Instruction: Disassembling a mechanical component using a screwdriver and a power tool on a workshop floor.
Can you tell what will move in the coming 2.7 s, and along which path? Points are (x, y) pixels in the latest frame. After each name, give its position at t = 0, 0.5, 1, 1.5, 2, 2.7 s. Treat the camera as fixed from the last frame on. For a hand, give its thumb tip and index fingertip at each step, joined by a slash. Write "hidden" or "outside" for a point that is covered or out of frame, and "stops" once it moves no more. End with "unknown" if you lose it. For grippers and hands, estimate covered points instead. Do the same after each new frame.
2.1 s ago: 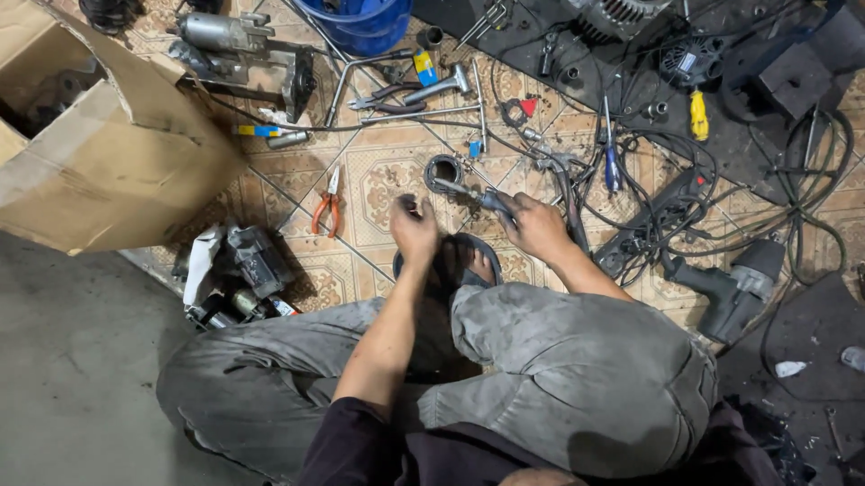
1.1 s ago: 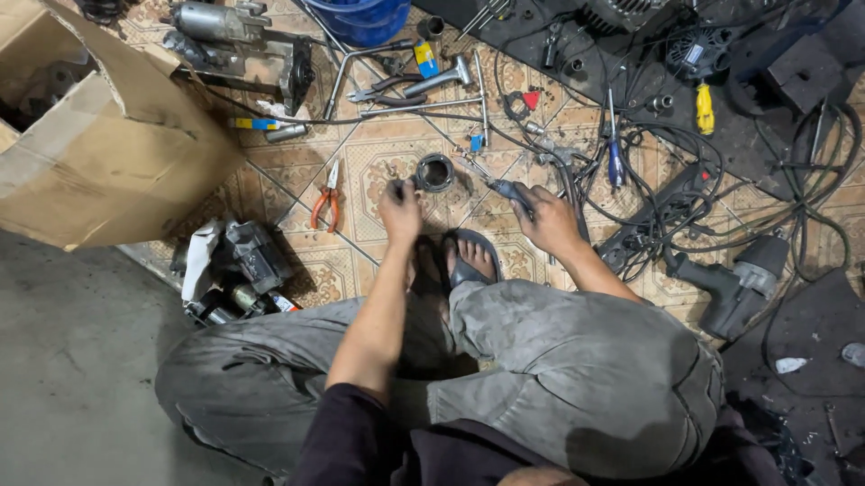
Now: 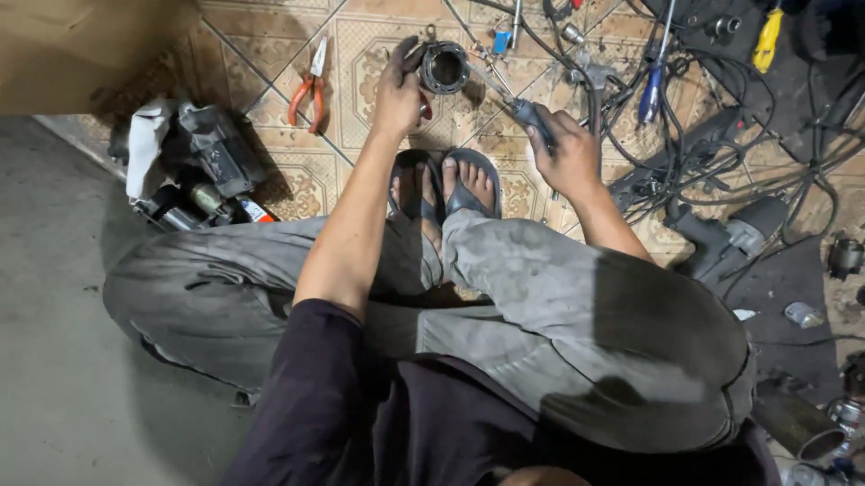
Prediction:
blue-handled soldering iron: (526, 113) (532, 106) (554, 87) (565, 58) outside (540, 39)
red solder spool: (423, 108) (421, 94) (411, 95) (377, 92) (359, 102) (359, 102)
small dark cylindrical part: (409, 57) (379, 74) (373, 82) (366, 89) (350, 105) (362, 116)
left hand: (409, 82)/(412, 38) (396, 89)/(387, 66) (399, 110)/(399, 95) (374, 95)/(374, 91) (357, 104)/(354, 106) (369, 107)/(365, 121)
right hand: (534, 129)/(537, 108) (538, 125)/(544, 104) (553, 113)/(565, 87) (557, 90)/(570, 53) (494, 24)/outside (539, 184)/(551, 155)

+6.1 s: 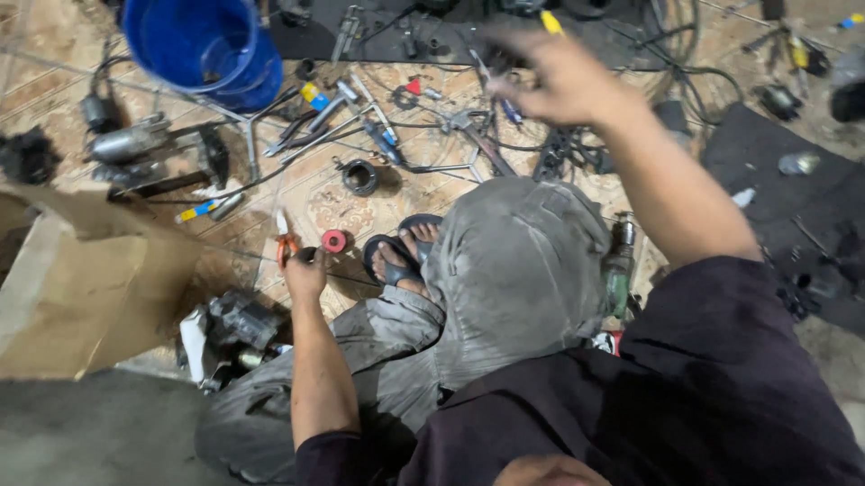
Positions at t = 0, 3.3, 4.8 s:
left hand: (321, 251)/(320, 253) (319, 240)/(317, 241) (301, 249)/(302, 250)

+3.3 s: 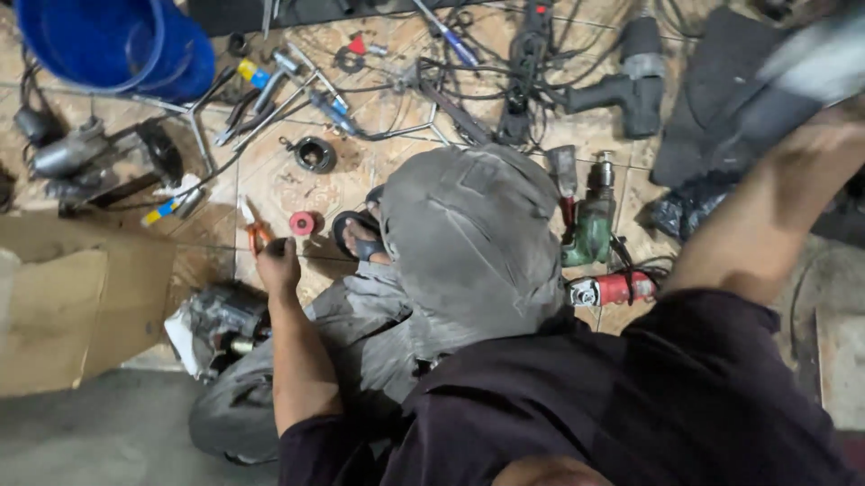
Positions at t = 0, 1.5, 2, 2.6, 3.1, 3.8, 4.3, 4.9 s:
small dark cylindrical part: (276, 248) (264, 263) (264, 254) (278, 255) stops
green angle grinder: hidden (385, 40) (393, 47) (384, 46) (379, 45) (380, 48) (394, 57) (387, 68)
left hand: (289, 240)/(289, 241) (273, 253)/(275, 254) (279, 248)/(276, 249) (292, 251)/(286, 254) (289, 249)/(284, 251) (290, 246)/(280, 246) (293, 248)/(286, 249) (294, 248)/(274, 242)

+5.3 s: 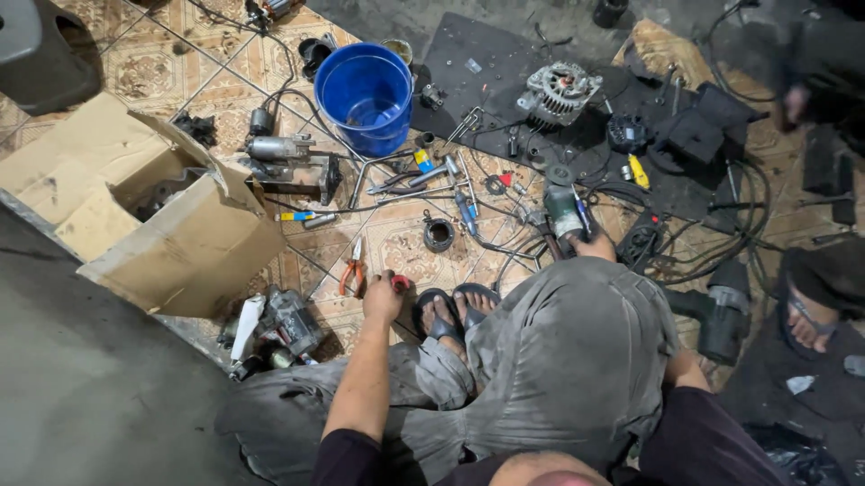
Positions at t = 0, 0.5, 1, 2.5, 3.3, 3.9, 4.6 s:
left hand: (403, 289)/(391, 275) (393, 293)/(391, 280) (396, 292)/(382, 278) (390, 283)/(381, 271) (391, 282)/(381, 269) (387, 280)/(381, 268) (397, 285)/(383, 275)
right hand: (564, 230)/(584, 222) (583, 206)/(607, 191) (585, 249)/(566, 230) (413, 227)/(399, 164) (422, 219)/(409, 185) (406, 339)/(404, 312) (402, 289)/(397, 257)

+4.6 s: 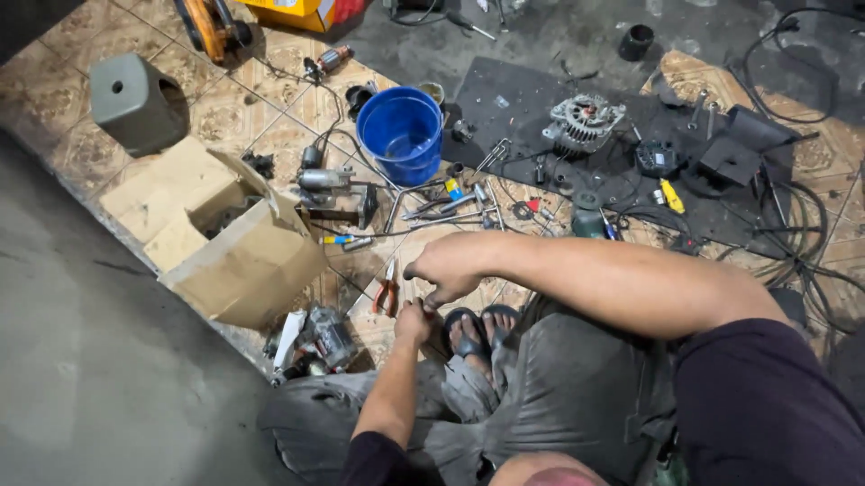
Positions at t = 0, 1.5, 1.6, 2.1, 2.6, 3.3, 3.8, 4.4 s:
small dark cylindrical part: hidden (413, 295) hidden hidden hidden hidden hidden (424, 322)
left hand: (433, 315)/(420, 305) (417, 303)/(414, 299) (421, 314)/(420, 308) (432, 333)/(419, 327) (432, 336)/(420, 334) (431, 328)/(422, 333) (431, 327)/(421, 331) (430, 326)/(430, 327)
right hand: (429, 306)/(425, 278) (454, 369)/(458, 340) (439, 358)/(449, 330) (432, 319)/(427, 300) (431, 320)/(422, 302) (429, 321)/(419, 303) (428, 322)/(417, 303) (427, 308)/(414, 287)

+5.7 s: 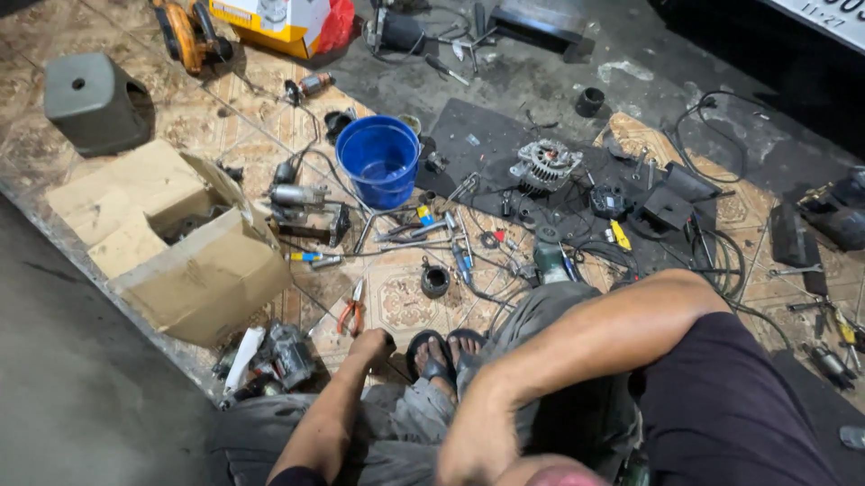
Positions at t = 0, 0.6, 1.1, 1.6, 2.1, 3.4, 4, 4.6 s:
right hand: outside outside (469, 443)/(433, 410) (442, 402)/(426, 374) (436, 397)/(431, 367) (467, 240)/(473, 224) (458, 238)/(470, 229) (457, 241)/(475, 231)

